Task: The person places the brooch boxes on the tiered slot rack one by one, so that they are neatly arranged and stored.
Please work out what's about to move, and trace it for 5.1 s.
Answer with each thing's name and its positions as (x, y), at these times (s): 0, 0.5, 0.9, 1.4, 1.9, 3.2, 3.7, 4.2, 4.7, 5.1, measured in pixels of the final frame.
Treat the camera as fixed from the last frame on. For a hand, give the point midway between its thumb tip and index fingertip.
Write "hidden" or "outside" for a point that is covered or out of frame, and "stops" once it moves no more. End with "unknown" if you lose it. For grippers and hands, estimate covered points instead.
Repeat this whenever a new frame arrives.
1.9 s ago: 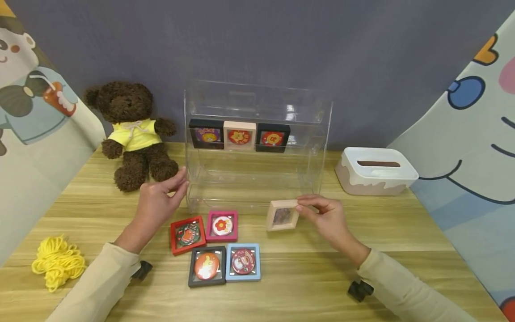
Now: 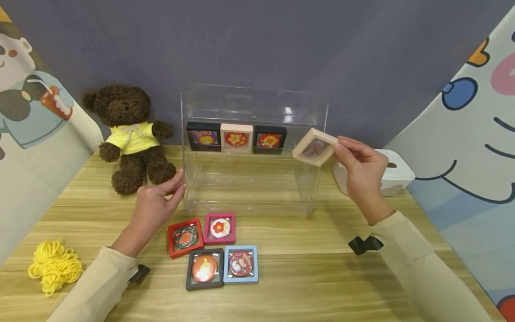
beige brooch box with purple badge: (315, 148) (316, 132) (316, 122) (312, 118) (309, 126) (305, 136) (302, 139) stops
right hand: (342, 143) (343, 127) (343, 115) (338, 112) (333, 118) (325, 128) (320, 131) (318, 132) stops

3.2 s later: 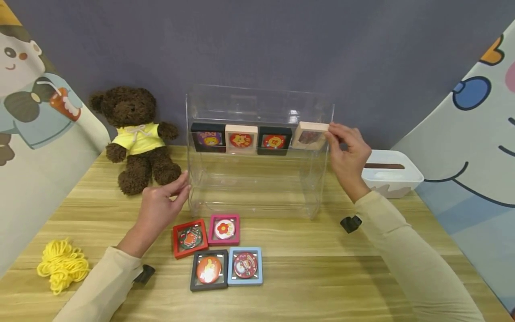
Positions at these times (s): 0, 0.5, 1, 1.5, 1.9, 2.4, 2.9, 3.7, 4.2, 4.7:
right hand: (331, 129) (326, 132) (324, 133) (324, 133) (324, 136) (327, 138) (305, 165) (260, 240) (257, 260) (254, 268)

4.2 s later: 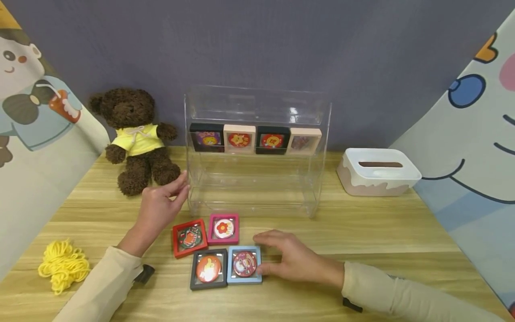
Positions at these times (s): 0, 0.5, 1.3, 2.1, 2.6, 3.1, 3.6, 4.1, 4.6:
light blue brooch box: (245, 264) (244, 265) (257, 265) (270, 261) (276, 243) (278, 218) (274, 196) (263, 177) (246, 165)
right hand: (256, 258) (253, 266) (265, 263) (277, 248) (287, 231) (293, 209) (291, 188) (281, 172) (263, 162)

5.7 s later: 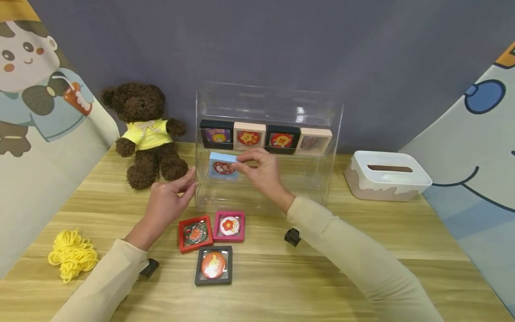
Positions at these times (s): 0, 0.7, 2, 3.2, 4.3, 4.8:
pink brooch box with flower badge: (229, 226) (229, 226) (229, 226) (232, 229) (240, 232) (247, 228)
right hand: (235, 164) (229, 164) (242, 215) (243, 230) (251, 229) (261, 221)

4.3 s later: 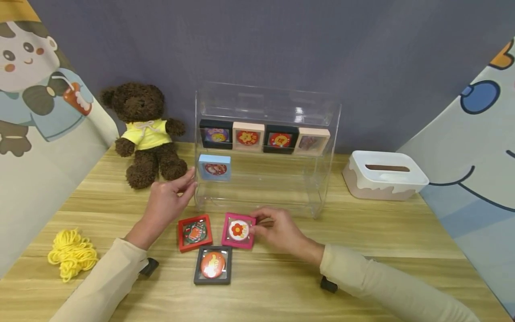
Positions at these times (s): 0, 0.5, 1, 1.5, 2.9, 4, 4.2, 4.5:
pink brooch box with flower badge: (239, 231) (246, 227) (251, 218) (254, 207) (254, 161) (247, 169) stops
right hand: (250, 228) (259, 220) (266, 214) (271, 203) (273, 158) (261, 165) stops

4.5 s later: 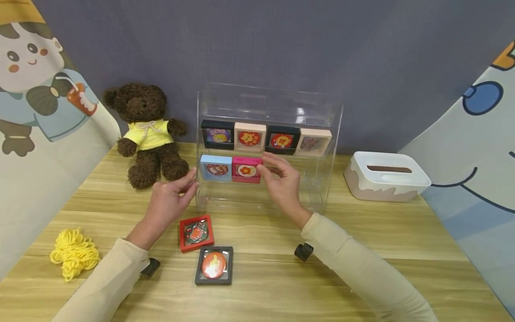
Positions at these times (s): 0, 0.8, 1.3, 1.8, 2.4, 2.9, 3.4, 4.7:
black brooch box with orange badge: (214, 265) (214, 265) (214, 265) (214, 265) (214, 265) (221, 268) (223, 270) (253, 246)
right hand: (262, 163) (241, 217) (236, 247) (232, 254) (225, 264) (231, 270) (237, 264) (268, 236)

